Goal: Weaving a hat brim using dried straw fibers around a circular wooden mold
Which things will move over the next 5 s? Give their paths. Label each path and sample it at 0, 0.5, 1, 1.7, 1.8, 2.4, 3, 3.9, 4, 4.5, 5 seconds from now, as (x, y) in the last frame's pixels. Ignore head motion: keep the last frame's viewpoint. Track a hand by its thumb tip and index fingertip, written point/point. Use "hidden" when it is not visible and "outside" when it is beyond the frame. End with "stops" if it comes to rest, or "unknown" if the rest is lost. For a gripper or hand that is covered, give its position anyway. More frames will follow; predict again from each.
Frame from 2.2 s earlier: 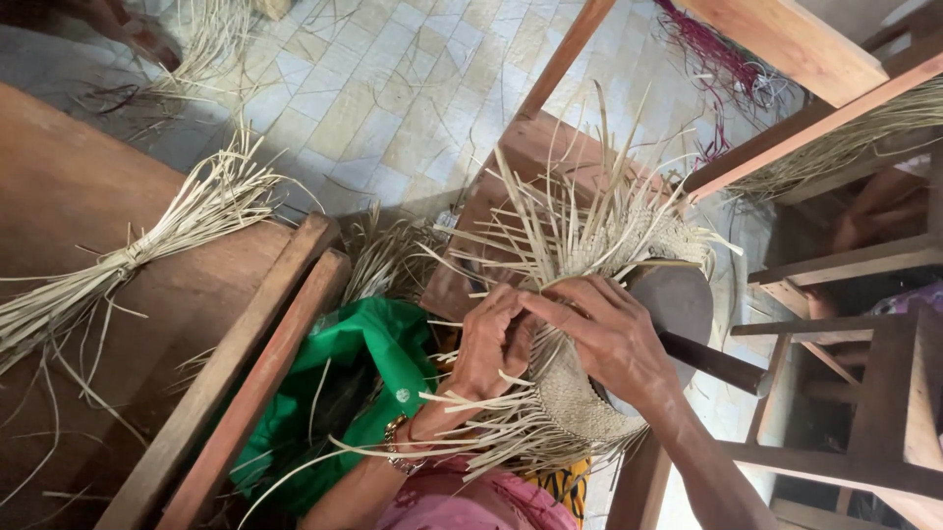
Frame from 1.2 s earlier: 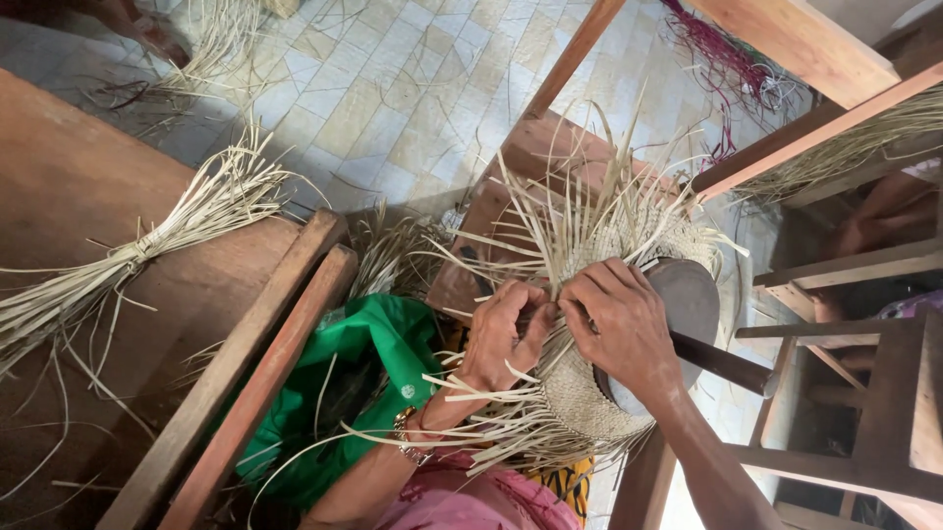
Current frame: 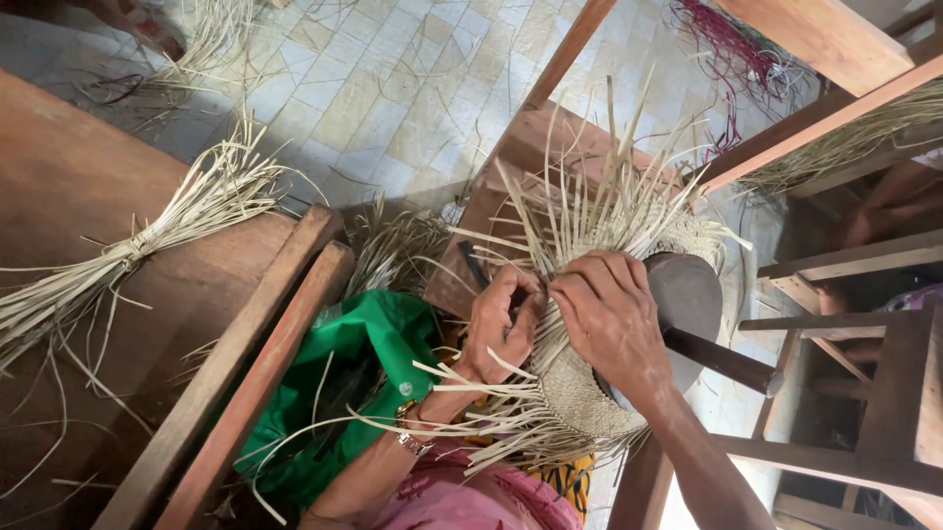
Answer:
left hand: (536, 292)/(536, 292) (541, 296)/(539, 295) (538, 296)/(535, 281) (546, 295)/(547, 292) (545, 296)/(542, 289) (548, 294)/(550, 291) (543, 287)/(545, 281) (547, 283)/(558, 280) (546, 286)/(549, 271) (551, 294)/(547, 274) (543, 283)/(541, 261)
right hand: (550, 289)/(556, 289) (561, 300)/(574, 292) (568, 293)/(578, 300) (559, 288)/(549, 285) (559, 290)/(556, 292) (568, 289)/(572, 300) (573, 272)/(581, 279) (579, 276)/(543, 278) (571, 274)/(555, 281) (566, 276)/(567, 288) (563, 279)/(568, 289)

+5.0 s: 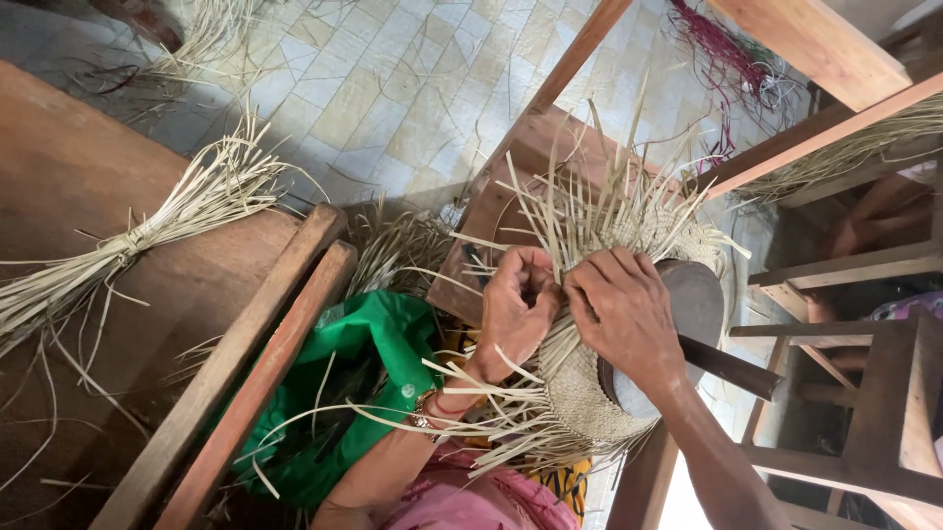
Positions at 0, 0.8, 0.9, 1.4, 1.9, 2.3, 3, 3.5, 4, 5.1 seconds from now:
left hand: (551, 287)/(550, 265) (559, 287)/(560, 289) (556, 291)/(565, 287) (569, 288)/(579, 289) (576, 291)/(574, 281) (573, 290)/(574, 278) (559, 290)/(563, 276) (564, 283)/(574, 276) (571, 291)/(579, 267) (556, 281)/(565, 267)
right hand: (572, 284)/(577, 294) (590, 285)/(594, 290) (603, 276)/(607, 282) (612, 299)/(575, 312) (593, 279)/(594, 281) (592, 280)/(602, 291) (610, 271)/(609, 266) (594, 278)/(575, 271) (594, 266)/(597, 279) (577, 261)/(582, 261)

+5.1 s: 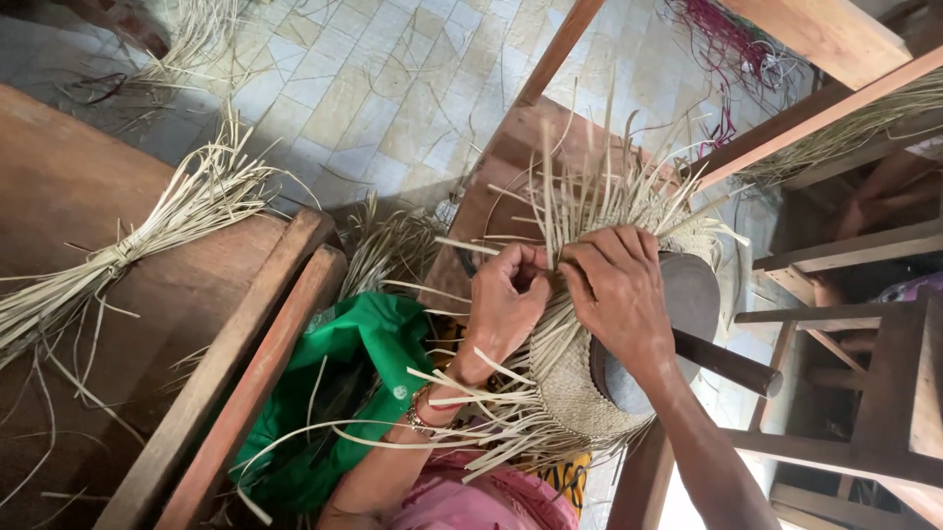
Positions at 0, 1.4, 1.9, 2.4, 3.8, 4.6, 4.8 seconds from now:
left hand: (542, 277)/(551, 263) (557, 270)/(548, 245) (565, 271)/(553, 248) (560, 281)/(558, 253) (550, 267)/(558, 262) stops
right hand: (560, 257)/(565, 257) (579, 264)/(563, 263) (583, 264)/(568, 270) (576, 265)/(578, 275) (564, 263)/(568, 270) (581, 256)/(562, 253) (584, 256)/(569, 262)

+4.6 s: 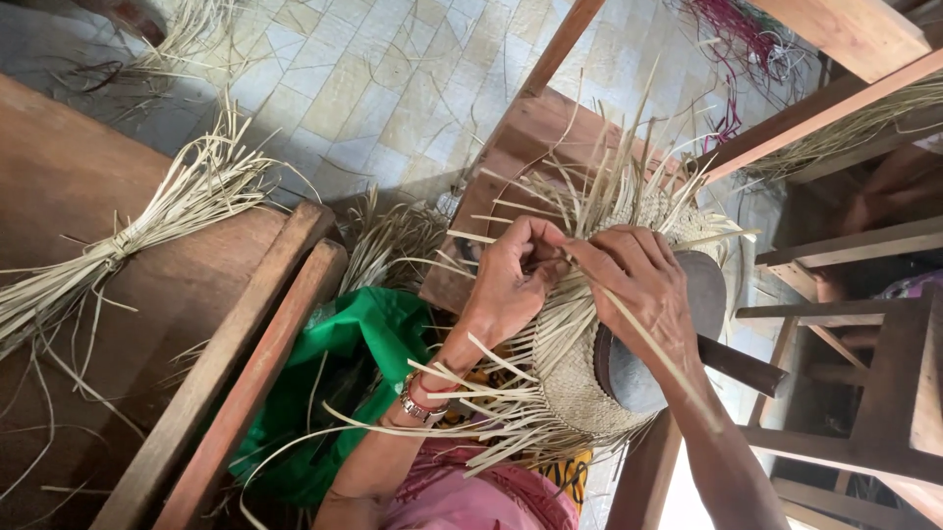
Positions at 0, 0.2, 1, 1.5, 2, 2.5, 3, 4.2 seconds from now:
right hand: (587, 253)/(568, 250) (591, 253)/(575, 259) (598, 258)/(595, 266) (610, 250)/(618, 258) (579, 256)/(572, 256) (585, 253)/(576, 247) (588, 251)/(595, 261) (580, 250)/(580, 253)

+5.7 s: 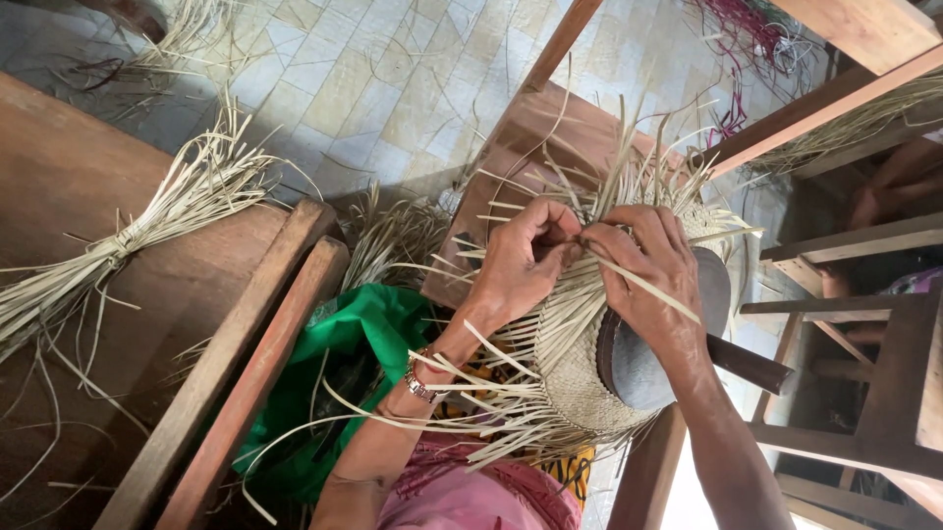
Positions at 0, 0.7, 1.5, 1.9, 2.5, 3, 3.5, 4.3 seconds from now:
partly woven straw hat: (600, 297) (598, 297) (599, 297) (599, 295) (617, 289) (623, 265) (633, 254) (634, 248)
left hand: (575, 246)/(579, 228) (574, 248)/(571, 227) (579, 250)/(585, 242) (576, 241)/(578, 244) (578, 238)/(585, 236) (579, 233)/(587, 227) (584, 227)/(583, 228) (587, 223)/(586, 215)
right hand: (594, 237)/(586, 236) (592, 237)/(591, 244) (615, 245)/(631, 251) (720, 264)/(737, 244) (612, 229)/(611, 237) (629, 242)/(615, 243) (713, 334)/(715, 331) (910, 308)/(925, 292)

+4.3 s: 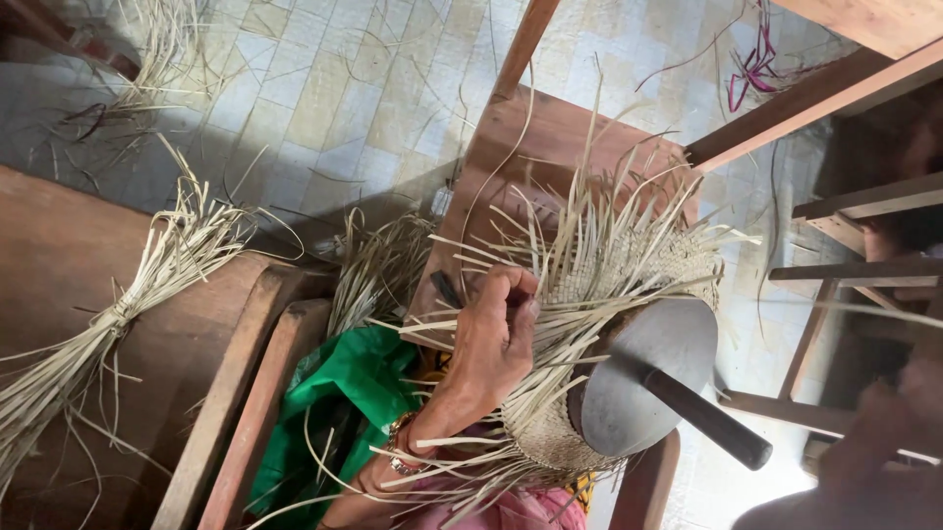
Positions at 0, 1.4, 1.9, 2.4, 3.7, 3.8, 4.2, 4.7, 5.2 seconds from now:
partly woven straw hat: (584, 328) (579, 316) (578, 314) (577, 312) (582, 315) (582, 318) (585, 333) (591, 351) (592, 368)
single long straw strand: (869, 311) (527, 207) (458, 234) (518, 220) hidden hidden hidden hidden hidden
left hand: (532, 303)/(532, 291) (511, 322)/(526, 282) (544, 305)/(524, 275) (535, 301)/(534, 281) (530, 297)/(530, 263) (530, 296)/(532, 269) (534, 292)/(548, 290) (534, 304)/(538, 310) (534, 315)/(547, 318)
right hand: (897, 388)/(915, 371) (560, 299)/(537, 288) (562, 294)/(539, 281) (557, 296)/(563, 289) (566, 282)/(561, 273) (565, 287)/(560, 280) (574, 301)/(546, 302) (583, 311)/(554, 326) (571, 323)/(562, 308)

